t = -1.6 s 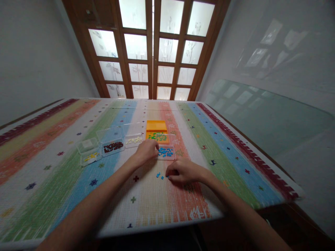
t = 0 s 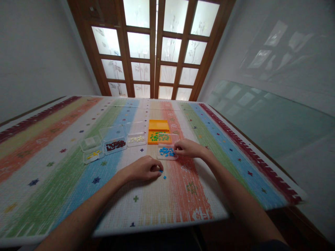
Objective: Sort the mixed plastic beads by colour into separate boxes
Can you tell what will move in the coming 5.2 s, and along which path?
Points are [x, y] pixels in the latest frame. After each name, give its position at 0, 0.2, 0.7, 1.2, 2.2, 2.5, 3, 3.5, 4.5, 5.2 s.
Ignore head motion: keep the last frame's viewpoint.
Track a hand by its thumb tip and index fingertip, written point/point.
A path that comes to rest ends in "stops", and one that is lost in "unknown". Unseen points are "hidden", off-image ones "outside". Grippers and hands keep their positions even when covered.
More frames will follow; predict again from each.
left hand: [159, 174]/[162, 175] [159, 174]/[161, 175] [158, 174]/[161, 174] [156, 169]/[157, 172] [156, 167]/[156, 170] [155, 166]/[154, 171] [154, 167]/[157, 168] [156, 154]/[157, 155] [158, 153]/[163, 155] [156, 151]/[162, 153]
right hand: [176, 152]/[176, 155] [176, 155]/[176, 158] [176, 152]/[175, 155] [177, 156]/[172, 158] [166, 172]/[162, 172] [165, 171]/[161, 172] [166, 172]/[162, 173] [167, 154]/[165, 155] [173, 152]/[171, 154] [173, 169]/[170, 169]

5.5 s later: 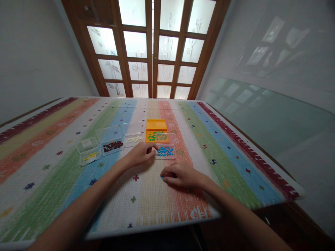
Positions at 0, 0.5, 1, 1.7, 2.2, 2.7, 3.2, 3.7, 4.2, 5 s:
clear plastic box of blue beads: [165, 151] [164, 153] [164, 153] [165, 154] [162, 155] [164, 156] [165, 156] [167, 152] [177, 142] [183, 137]
small blue bead: [163, 178] [167, 179] [172, 190] [168, 179] hidden hidden hidden hidden hidden hidden
left hand: [153, 152]/[157, 152] [156, 161]/[157, 162] [156, 162]/[156, 149] [158, 164]/[157, 144] [158, 165]/[157, 145] [157, 165]/[157, 144] [158, 165]/[157, 142] [159, 160]/[153, 136] [155, 156]/[150, 161] [155, 159]/[147, 168]
right hand: [166, 179]/[161, 180] [172, 179]/[167, 181] [179, 191]/[171, 193] [171, 180]/[169, 181] [160, 159]/[157, 161] [174, 157]/[170, 159] [175, 167]/[174, 139] [173, 164]/[179, 133] [182, 151]/[192, 126] [186, 144]/[191, 124]

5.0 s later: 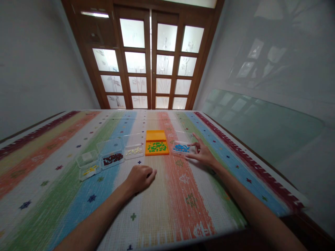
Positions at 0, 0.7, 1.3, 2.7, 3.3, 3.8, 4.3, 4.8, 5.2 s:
right hand: [186, 155]/[189, 134] [184, 156]/[188, 137] [184, 156]/[192, 132] [183, 157]/[181, 151] [181, 155]/[176, 151] [182, 155]/[177, 150] [181, 155]/[176, 149] [180, 155]/[176, 150] [182, 155]/[180, 146]

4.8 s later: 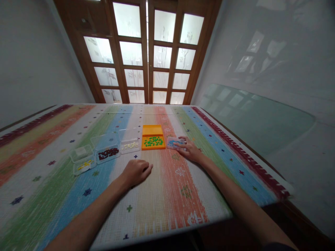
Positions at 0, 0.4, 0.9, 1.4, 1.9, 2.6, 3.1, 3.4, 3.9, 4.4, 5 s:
orange box of green beads: [153, 139] [153, 139] [153, 139] [152, 138] [158, 135] [163, 142] [160, 140] [160, 144] [156, 143] [153, 144] [151, 141]
left hand: [152, 167]/[143, 175] [151, 166]/[143, 174] [143, 153]/[145, 148] [141, 150]/[144, 151] [144, 151]/[147, 150] [151, 161]/[149, 141] [148, 158]/[147, 140] [145, 155]/[145, 140] [144, 152]/[142, 140] [144, 153]/[142, 141] [139, 151]/[140, 145]
right hand: [177, 150]/[173, 144] [179, 149]/[176, 140] [169, 130]/[167, 129] [158, 132]/[159, 129] [165, 128]/[165, 127] [173, 133]/[171, 131] [173, 132]/[172, 130] [172, 134]/[166, 136] [163, 144]/[165, 133] [158, 159]/[154, 129] [155, 152]/[146, 132]

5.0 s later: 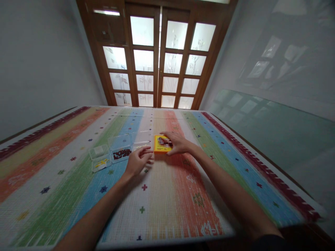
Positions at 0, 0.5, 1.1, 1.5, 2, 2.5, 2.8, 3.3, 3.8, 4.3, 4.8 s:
clear plastic box of white beads: [142, 146] [142, 146] [142, 146] [142, 147] [143, 145] [164, 150] [168, 151] [170, 156] [172, 159] [171, 161] [168, 162]
left hand: [152, 154]/[152, 148] [145, 155]/[147, 153] [142, 154]/[146, 154] [142, 154]/[147, 153] [142, 153]/[148, 151] [156, 159]/[165, 156] [164, 161]/[158, 141] [167, 169]/[160, 142] [169, 170]/[162, 155] [169, 171]/[163, 158] [163, 170]/[162, 153]
right hand: [167, 155]/[158, 135] [165, 155]/[158, 138] [164, 154]/[158, 138] [164, 155]/[158, 139] [162, 155]/[161, 132] [167, 162]/[172, 134] [175, 164]/[177, 135] [180, 168]/[180, 145] [174, 173]/[171, 155] [174, 174]/[170, 159] [172, 172]/[170, 151]

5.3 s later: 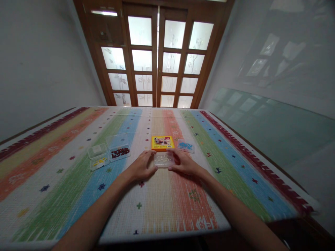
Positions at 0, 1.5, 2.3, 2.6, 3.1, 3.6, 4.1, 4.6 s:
clear plastic box of dark brown beads: [120, 152] [124, 146] [164, 150] [165, 149] [166, 152] [165, 153] stops
left hand: [156, 167]/[158, 155] [128, 152]/[132, 152] [161, 161]/[171, 161] [164, 162]/[158, 140] [165, 166]/[153, 136] [164, 163]/[157, 152] [164, 163]/[164, 153] [164, 163]/[165, 153]
right hand: [169, 170]/[166, 152] [171, 169]/[170, 146] [167, 165]/[174, 135] [172, 163]/[178, 134] [175, 165]/[179, 142] [173, 162]/[171, 148] [173, 161]/[168, 155] [172, 162]/[168, 152]

